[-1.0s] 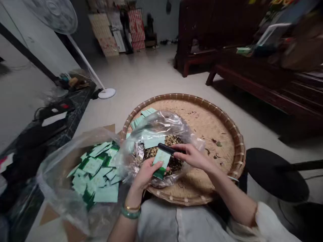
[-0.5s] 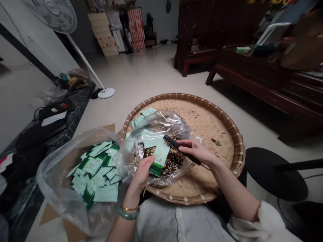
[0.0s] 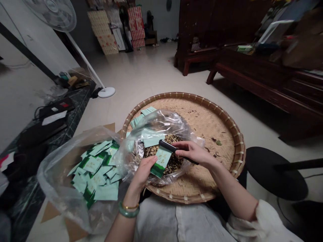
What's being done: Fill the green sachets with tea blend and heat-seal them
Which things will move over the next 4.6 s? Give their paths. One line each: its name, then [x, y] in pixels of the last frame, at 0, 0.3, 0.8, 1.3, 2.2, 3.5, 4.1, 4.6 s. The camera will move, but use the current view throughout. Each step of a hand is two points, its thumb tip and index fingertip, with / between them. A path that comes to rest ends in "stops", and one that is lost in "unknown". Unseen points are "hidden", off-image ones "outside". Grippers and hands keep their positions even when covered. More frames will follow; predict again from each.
green tea sachet: [161, 162] [161, 161] [161, 161] [160, 161] [98, 170] stops
green tea sachet: hidden hidden hidden hidden hidden [158, 159] [158, 156] [151, 154]
left hand: [159, 157]/[164, 159] [159, 157]/[164, 160] [159, 157]/[164, 159] [157, 157]/[162, 162] [112, 157]/[129, 143] [156, 157]/[155, 161] [155, 157]/[154, 156] [149, 152]/[150, 148]
right hand: [174, 154]/[169, 146] [173, 153]/[169, 147] [174, 152]/[169, 147] [177, 147]/[174, 145] [153, 146]/[149, 143] [163, 150]/[154, 143] [165, 150]/[162, 150] [163, 150]/[165, 153]

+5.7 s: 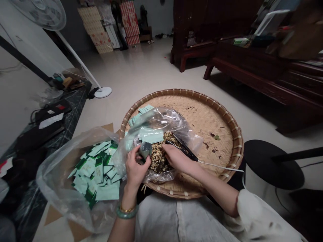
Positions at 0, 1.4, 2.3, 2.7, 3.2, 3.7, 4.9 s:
green tea sachet: [145, 151] [143, 151] [156, 153] stops
left hand: [147, 155]/[140, 145] [146, 156]/[139, 146] [155, 158]/[154, 146] stops
right hand: [167, 156]/[159, 151] [158, 158]/[154, 153] [167, 148]/[162, 143] [166, 152]/[157, 150] [163, 150]/[153, 145] [165, 150]/[159, 149] [163, 150]/[158, 151]

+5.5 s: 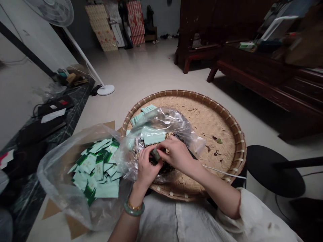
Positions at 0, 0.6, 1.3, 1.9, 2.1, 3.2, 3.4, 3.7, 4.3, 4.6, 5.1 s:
black handheld heat sealer: [187, 149] hidden hidden hidden hidden [183, 147] [182, 146] [184, 149] [176, 152] [177, 150] [180, 151]
green tea sachet: [155, 155] [156, 154] [164, 153] [168, 160] [170, 162] [161, 159] [161, 159] [160, 159] [164, 164] [164, 159] [163, 159]
left hand: [158, 156]/[157, 148] [159, 156]/[155, 147] [161, 164]/[159, 155] [164, 152]/[161, 153] [167, 154]/[164, 154] [169, 156]/[165, 154] [168, 155]/[165, 153] [167, 156]/[165, 153] [170, 161]/[168, 158] [161, 155]/[163, 158] [165, 156]/[165, 155]
right hand: [158, 150]/[157, 152] [159, 150]/[158, 151] [172, 146]/[174, 147] [169, 150]/[171, 154] [167, 150]/[171, 154] [176, 146]/[173, 140] [180, 151]/[177, 137] [180, 150]/[176, 139] [175, 154]/[168, 148] [176, 151]/[170, 145] [176, 152]/[171, 146]

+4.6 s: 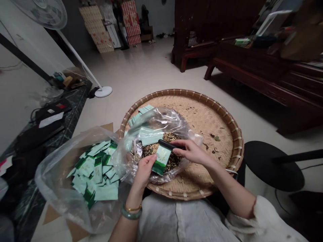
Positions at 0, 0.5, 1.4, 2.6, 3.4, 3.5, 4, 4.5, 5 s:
black handheld heat sealer: [175, 150] [177, 150] [176, 150] hidden [182, 147] stops
green tea sachet: [161, 159] [161, 159] [161, 159] [110, 155] [93, 176] stops
green tea sachet: hidden hidden hidden hidden hidden hidden hidden [154, 154] [160, 161]
left hand: [158, 155]/[161, 158] [162, 157]/[162, 155] [160, 153]/[159, 155] [107, 159]/[115, 148] [133, 151]/[132, 146] [134, 151]/[132, 146] [135, 151]/[132, 146] [153, 153]/[151, 154] [158, 156]/[156, 153]
right hand: [173, 151]/[167, 145] [173, 151]/[168, 146] [173, 151]/[168, 146] [157, 141]/[155, 141] [147, 142]/[149, 139] [147, 143]/[148, 140] [149, 139]/[151, 141] [159, 150]/[152, 138] [163, 152]/[155, 150]

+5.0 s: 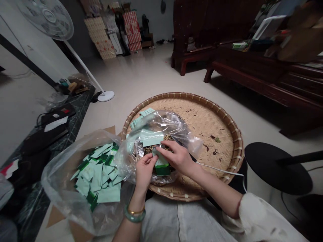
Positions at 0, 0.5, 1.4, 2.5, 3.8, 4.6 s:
green tea sachet: [161, 162] [160, 154] [165, 157] [156, 159] [145, 156] [147, 156]
left hand: [159, 157]/[158, 154] [157, 156]/[156, 155] [165, 166]/[163, 149] [156, 162]/[156, 152] [148, 160]/[142, 151] [150, 159]/[145, 150]
right hand: [164, 153]/[156, 151] [167, 149]/[168, 153] [163, 151]/[160, 159] [164, 149]/[158, 151] [156, 165]/[152, 149] [162, 156]/[161, 150]

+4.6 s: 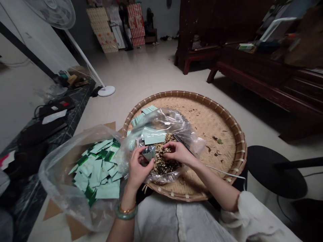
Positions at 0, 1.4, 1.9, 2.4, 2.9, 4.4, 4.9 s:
green tea sachet: [149, 154] [159, 155] [158, 155] [158, 153] [158, 155] [157, 156] [165, 152]
left hand: [152, 158]/[147, 148] [160, 159]/[159, 148] [159, 158]/[157, 148] [160, 158]/[155, 147] [159, 159]/[155, 148] [160, 159]/[156, 147] [159, 161]/[158, 164]
right hand: [164, 155]/[162, 149] [168, 152]/[157, 150] [164, 148]/[159, 141] [173, 144]/[166, 143] [165, 151]/[153, 149] [158, 156]/[158, 153] [174, 144]/[176, 150]

